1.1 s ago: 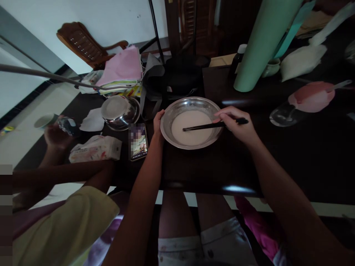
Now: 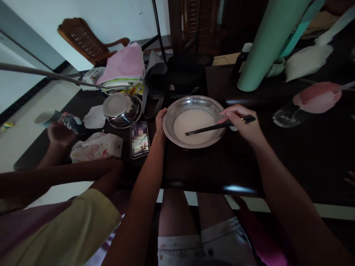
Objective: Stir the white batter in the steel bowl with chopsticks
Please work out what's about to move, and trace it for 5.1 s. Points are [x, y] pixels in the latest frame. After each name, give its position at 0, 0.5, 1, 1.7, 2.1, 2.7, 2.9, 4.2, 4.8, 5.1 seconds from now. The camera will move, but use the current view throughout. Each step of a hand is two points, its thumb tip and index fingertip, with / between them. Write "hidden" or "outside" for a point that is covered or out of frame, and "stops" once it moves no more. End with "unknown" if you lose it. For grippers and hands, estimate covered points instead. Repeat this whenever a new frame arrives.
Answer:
pair of black chopsticks: [220, 126] [229, 125] [234, 122] [226, 125] [231, 118] [235, 117] [229, 124] [217, 124] [217, 122] [237, 119]
right hand: [225, 112]/[222, 115] [233, 107]/[228, 111] [239, 103]/[234, 107] [230, 108]/[226, 112] [235, 104]/[231, 108] [240, 101]/[235, 107] [234, 105]/[229, 111] [222, 114]/[218, 118] [221, 116]/[217, 118] [243, 101]/[236, 107]

